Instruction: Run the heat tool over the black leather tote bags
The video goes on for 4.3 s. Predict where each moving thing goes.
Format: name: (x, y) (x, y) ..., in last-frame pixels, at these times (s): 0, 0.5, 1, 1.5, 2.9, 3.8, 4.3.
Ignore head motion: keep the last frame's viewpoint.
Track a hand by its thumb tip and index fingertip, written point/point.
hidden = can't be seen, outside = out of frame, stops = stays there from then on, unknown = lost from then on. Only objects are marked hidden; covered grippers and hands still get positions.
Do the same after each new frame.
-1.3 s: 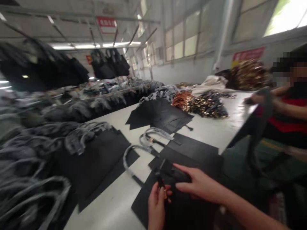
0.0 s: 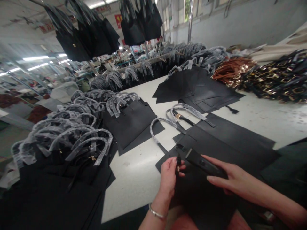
black handheld heat tool with hose: (204, 164) (203, 159) (202, 165) (219, 155) (234, 149) (226, 125) (222, 132)
black leather tote panel with handle: (197, 192) (198, 192) (199, 194) (199, 175) (143, 135) (134, 126) (134, 126)
left hand: (177, 156)/(179, 158) (183, 158)/(186, 158) (184, 158)/(187, 160) (172, 155)/(171, 156) (127, 98)/(128, 96) (225, 165)/(219, 146) (228, 174)/(221, 153)
right hand: (207, 176)/(201, 156) (207, 170)/(200, 154) (204, 169)/(198, 154) (220, 161)/(219, 149) (234, 153)/(234, 145) (216, 120)/(219, 126) (218, 130)/(216, 132)

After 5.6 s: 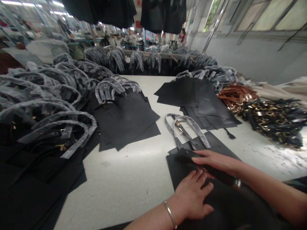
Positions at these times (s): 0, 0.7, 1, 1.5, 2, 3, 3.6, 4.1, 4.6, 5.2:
black handheld heat tool with hose: (197, 160) (190, 165) (180, 164) (176, 159) (193, 169) (188, 173) (180, 162) (183, 156) (183, 158) (178, 157)
black leather tote panel with handle: (216, 190) (216, 190) (216, 190) (216, 190) (211, 185) (209, 188) (205, 187) stops
left hand: (217, 211)/(214, 185) (216, 210)/(212, 186) (215, 207)/(212, 184) (216, 209)/(212, 184) (167, 156)/(168, 155) (166, 157)/(166, 160) (180, 196)/(184, 189) (179, 196)/(183, 191) (178, 192)/(183, 191) (178, 190)/(184, 189)
right hand: (193, 159)/(191, 161) (188, 164)/(184, 159) (175, 163)/(174, 164) (172, 154)/(174, 157) (191, 171)/(190, 161) (184, 174)/(182, 164) (174, 163)/(176, 164) (178, 156)/(177, 151) (176, 160)/(175, 158) (173, 155)/(173, 154)

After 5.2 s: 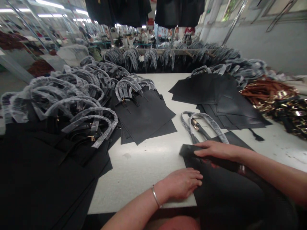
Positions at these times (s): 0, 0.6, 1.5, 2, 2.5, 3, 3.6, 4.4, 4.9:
black handheld heat tool with hose: (199, 154) (212, 164) (208, 164) (204, 157) (302, 179) outside outside (302, 212) (297, 199)
black leather tote panel with handle: (231, 187) (233, 191) (232, 187) (232, 192) (211, 182) (207, 167) (207, 167) (209, 167) (212, 171)
left hand: (198, 187)/(204, 187) (184, 153)/(185, 153) (186, 155)/(184, 154) (190, 153)/(186, 149) (168, 144)/(164, 139) (231, 183)/(230, 166) (230, 181)/(230, 164) (233, 182)/(231, 164) unknown
right hand: (195, 151)/(193, 151) (212, 168)/(205, 156) (212, 169)/(204, 155) (204, 160)/(198, 146) (300, 179)/(288, 166) outside outside/(291, 216) unknown

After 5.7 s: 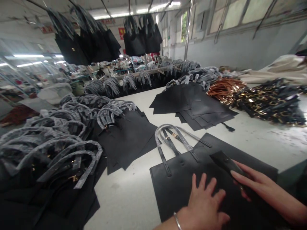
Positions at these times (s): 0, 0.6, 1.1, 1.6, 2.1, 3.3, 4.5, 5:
black handheld heat tool with hose: (229, 167) (210, 170) (210, 172) (191, 179) (199, 178) (219, 173) hidden (211, 179)
black leather tote panel with handle: (197, 192) (194, 197) (196, 200) (196, 207) (196, 208) (201, 205) (204, 187) (183, 217)
left hand: (228, 209)/(222, 185) (172, 141)/(173, 144) (173, 164)/(171, 169) (175, 171)/(177, 171) (182, 178)/(181, 177) (190, 174)/(191, 159) (155, 140)/(170, 146) (152, 178)/(152, 173)
right hand: (230, 172)/(228, 161) (211, 178)/(210, 164) (211, 176)/(211, 164) (196, 187)/(190, 169) (202, 187)/(197, 167) (217, 172)/(212, 163) unknown

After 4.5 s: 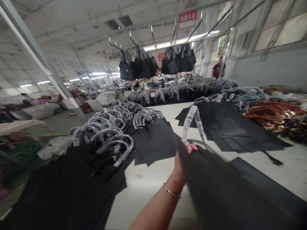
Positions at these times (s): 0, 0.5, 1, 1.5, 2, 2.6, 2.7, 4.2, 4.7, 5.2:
black handheld heat tool with hose: hidden (237, 201) (215, 194) (204, 181) (190, 183) (178, 187) (175, 185) (187, 173) (191, 168) (194, 163)
black leather tote panel with handle: (225, 195) (199, 228) (197, 225) (197, 218) (197, 218) (197, 218) (197, 218) (197, 218) (188, 196) (152, 140)
left hand: (185, 142)/(195, 152) (173, 178)/(173, 174) (191, 209)/(193, 199) (192, 210)/(193, 200) (190, 209)/(192, 209) (194, 219)/(193, 221) (193, 218)/(193, 221) (183, 198)/(184, 190) (174, 173)/(169, 169) (144, 119)/(141, 115)

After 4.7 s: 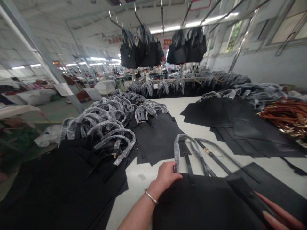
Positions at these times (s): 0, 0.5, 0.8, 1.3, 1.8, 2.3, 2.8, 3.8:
black handheld heat tool with hose: (203, 174) (207, 168) (208, 165) (202, 149) (261, 196) (241, 170) (254, 201) (263, 203)
black leather tote panel with handle: (199, 206) (157, 137) (149, 143) (152, 150) (155, 152) stops
left hand: (182, 176)/(176, 172) (149, 113)/(145, 108) (172, 144)/(168, 135) (182, 159)/(185, 153) (232, 207)/(235, 204) outside/(250, 226) (244, 229)/(250, 229) (222, 182)/(224, 187)

